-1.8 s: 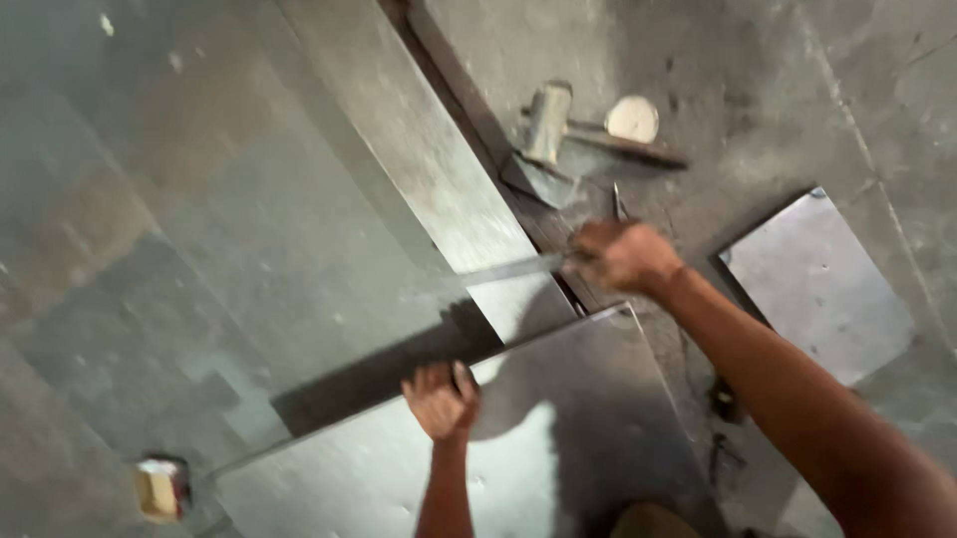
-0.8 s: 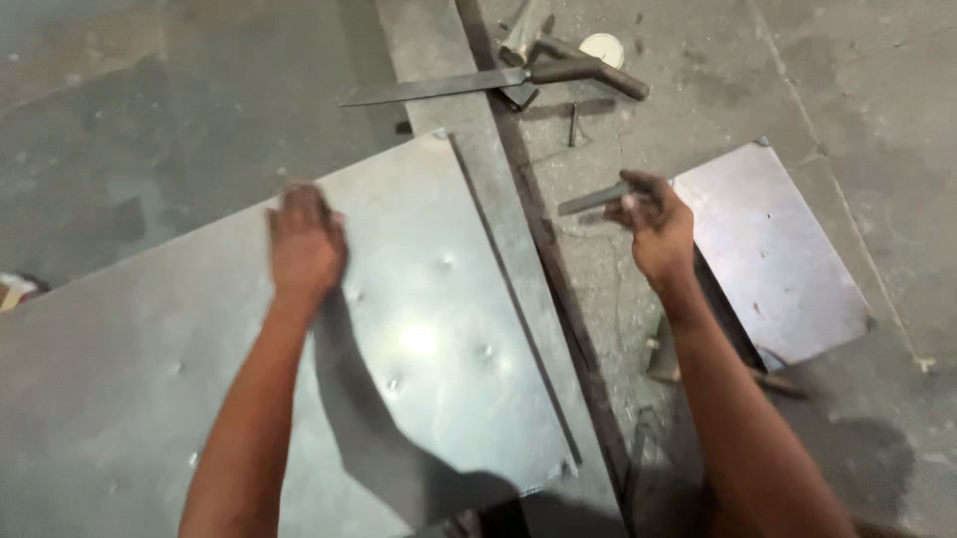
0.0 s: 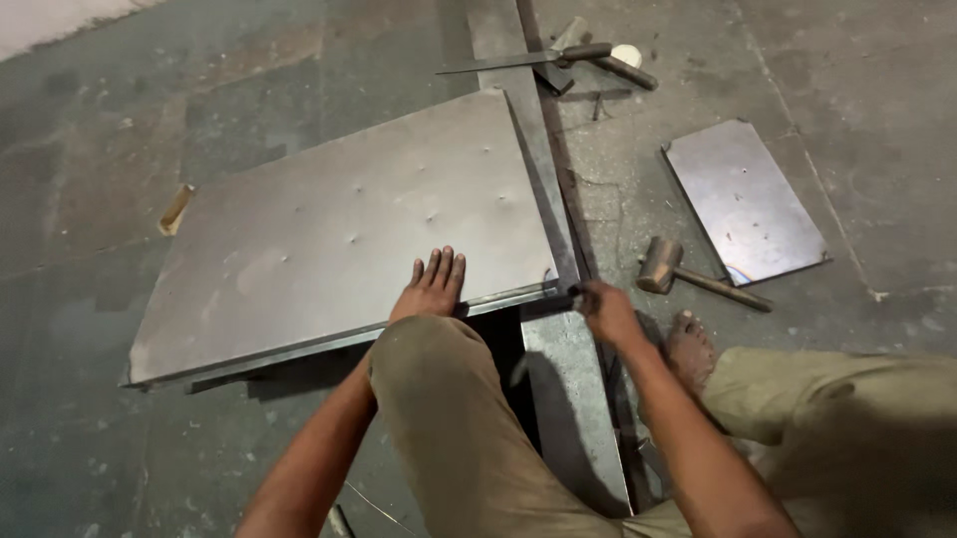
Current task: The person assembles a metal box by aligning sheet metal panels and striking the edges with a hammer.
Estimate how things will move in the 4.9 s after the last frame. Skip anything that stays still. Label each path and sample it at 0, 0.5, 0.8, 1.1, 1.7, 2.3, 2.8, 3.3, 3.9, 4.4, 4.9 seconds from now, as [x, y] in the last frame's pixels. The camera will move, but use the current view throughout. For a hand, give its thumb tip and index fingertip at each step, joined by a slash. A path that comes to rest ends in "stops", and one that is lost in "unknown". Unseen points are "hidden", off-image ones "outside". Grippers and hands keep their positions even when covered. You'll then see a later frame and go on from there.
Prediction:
large dimpled sheet metal panel: [351, 239] [369, 244] [374, 244] [374, 247] [361, 274] [360, 233] [344, 242] stops
brown wooden mallet: [676, 271] [676, 271] [676, 271] [676, 271] [676, 271] [675, 271] [713, 151] [671, 173] [778, 138] [677, 28] [609, 57]
small steel chisel bar: hidden hidden [629, 341] [627, 330] [523, 97] stops
left hand: [473, 308]/[461, 251] [501, 319]/[480, 266] [495, 342]/[476, 279] [476, 289]/[459, 264] [468, 317]/[456, 295] [477, 176]/[464, 152] [483, 171]/[467, 148] stops
right hand: [577, 298]/[567, 282] [562, 308]/[564, 288] [632, 303]/[636, 279] [629, 299]/[635, 284] [518, 112]/[519, 93] [678, 302]/[701, 274] [691, 231]/[691, 221] [673, 270]/[691, 261] [727, 202]/[732, 201] [643, 161]/[641, 173] [593, 175]/[602, 185]

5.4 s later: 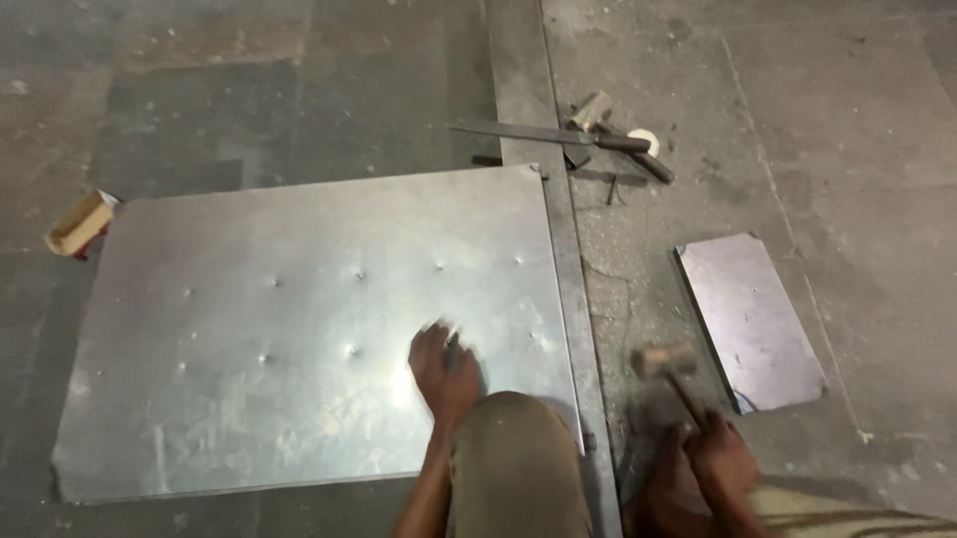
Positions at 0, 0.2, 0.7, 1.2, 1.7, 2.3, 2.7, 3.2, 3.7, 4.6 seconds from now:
large dimpled sheet metal panel: [317, 321] [317, 321] [317, 316] outside [283, 18] [404, 287] [359, 301] [332, 231] [361, 245] [338, 258]
brown wooden mallet: [670, 369] [667, 377] [685, 389] stops
left hand: [464, 348]/[445, 326] [333, 442]/[310, 438] [291, 439]/[315, 424] outside/[4, 402] unknown
right hand: [689, 425]/[710, 409] [672, 384]/[684, 365] [547, 288]/[554, 318] [488, 259]/[474, 274] [650, 182]/[604, 144] [614, 319]/[570, 293] [557, 340]/[510, 317] [525, 313]/[503, 295] [554, 192]/[544, 196] [549, 219]/[515, 226]

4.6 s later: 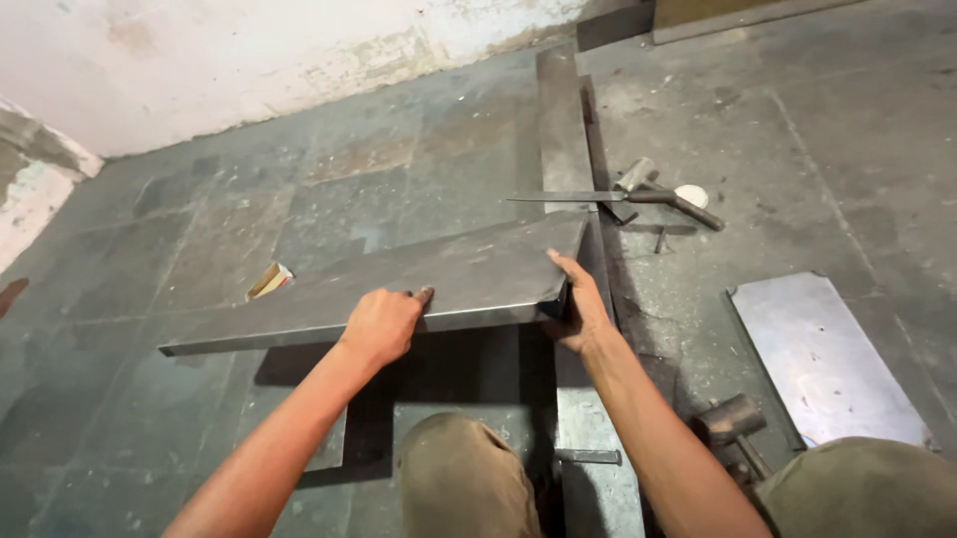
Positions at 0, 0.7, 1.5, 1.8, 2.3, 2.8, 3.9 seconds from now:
large dimpled sheet metal panel: [404, 291] [424, 325] [426, 354] [427, 353] [407, 350] stops
brown wooden mallet: [733, 427] [733, 427] [733, 427] [732, 432] [804, 369] [808, 325] [799, 228]
left hand: [402, 317]/[425, 287] [506, 427]/[491, 378] [475, 526]/[470, 490] [498, 386]/[492, 366] [554, 322]/[536, 292] stops
right hand: [557, 257]/[535, 266] [560, 360]/[575, 345] [629, 357]/[641, 365] [735, 453]/[766, 441] [759, 442]/[760, 443] [722, 447]/[739, 427] [712, 330]/[708, 350]

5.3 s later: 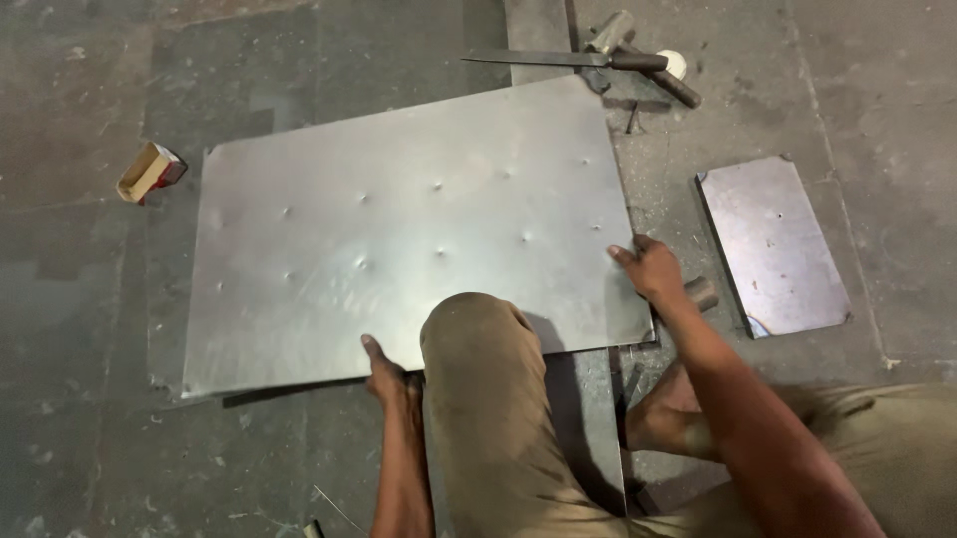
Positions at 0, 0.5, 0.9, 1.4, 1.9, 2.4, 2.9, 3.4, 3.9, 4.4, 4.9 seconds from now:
large dimpled sheet metal panel: [411, 232] [413, 235] [434, 183] stops
long flat file with dark handle: [568, 58] [568, 58] [563, 70] [594, 121] [597, 110] [599, 98] [593, 87] [600, 100] [587, 90] stops
small steel chisel bar: hidden [643, 135] [646, 158] stops
left hand: [363, 335]/[391, 358] [425, 247]/[399, 232] [565, 129]/[530, 106] [558, 162]/[530, 140] [586, 76]/[565, 45] [579, 56]/[556, 28] [578, 54]/[553, 27] [585, 59]/[557, 34] [572, 56]/[542, 32] [582, 67]/[552, 38] [580, 66]/[543, 39]
right hand: [602, 243]/[624, 239] [654, 113]/[658, 111] [583, 86]/[590, 64] [621, 168]/[626, 142] [620, 189]/[626, 154] [628, 171]/[630, 140] [622, 147]/[623, 113] [629, 176]/[630, 142] [623, 169]/[623, 135] [625, 179]/[627, 142] [619, 169]/[621, 134]

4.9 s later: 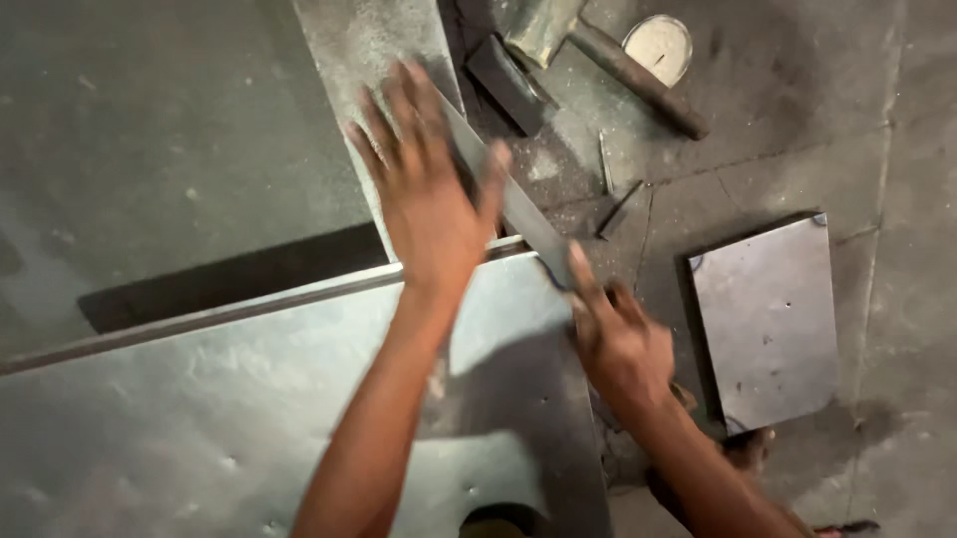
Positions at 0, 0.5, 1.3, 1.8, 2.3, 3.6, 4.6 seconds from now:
large dimpled sheet metal panel: [292, 441] [292, 441] [292, 441] [292, 441] hidden [263, 421] [264, 429]
long flat file with dark handle: [523, 214] [552, 229] [532, 223] hidden hidden [561, 357] [580, 300]
left hand: [499, 153]/[414, 87] [536, 180]/[466, 108] [484, 185]/[448, 102] unknown
right hand: [580, 317]/[581, 270] [605, 323]/[606, 276] [592, 352]/[595, 317] [580, 322]/[565, 291] [577, 380]/[565, 302] [550, 462]/[568, 351] [605, 388]/[578, 285]

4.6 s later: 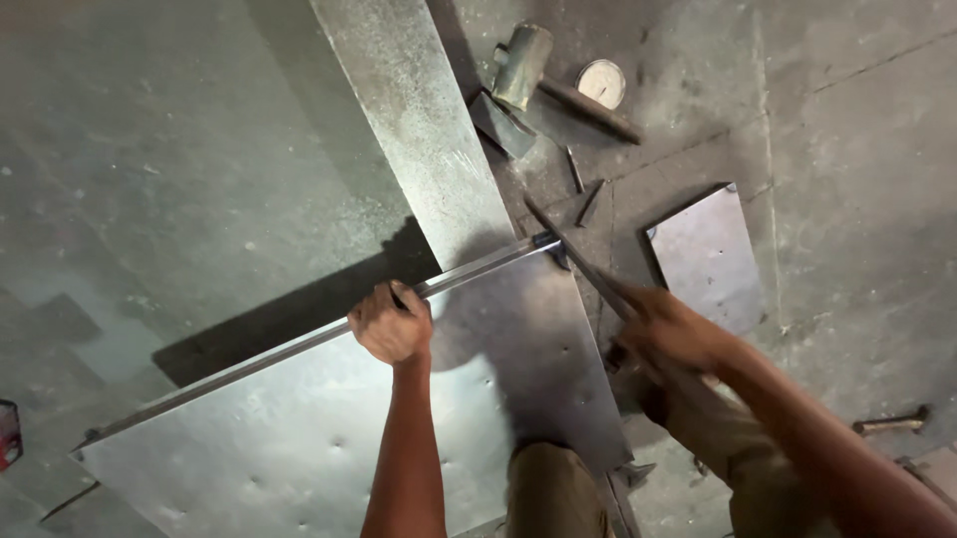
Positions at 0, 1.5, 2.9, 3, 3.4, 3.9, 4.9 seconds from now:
large dimpled sheet metal panel: [374, 418] [326, 450] [320, 448] [319, 449] [327, 449] [333, 442] [326, 448]
long flat file with dark handle: [598, 278] [595, 236] [624, 254] [656, 256] [601, 304] [570, 234] [639, 274]
left hand: [395, 281]/[394, 294] [318, 316]/[312, 313] [322, 312]/[317, 311] [320, 313]/[312, 310] [322, 318]/[319, 315] stops
right hand: [626, 334]/[595, 268] [598, 266]/[583, 245] [616, 280]/[592, 241] [628, 286]/[600, 243] [608, 323]/[574, 258] [588, 308]/[577, 250] [632, 307]/[607, 272]

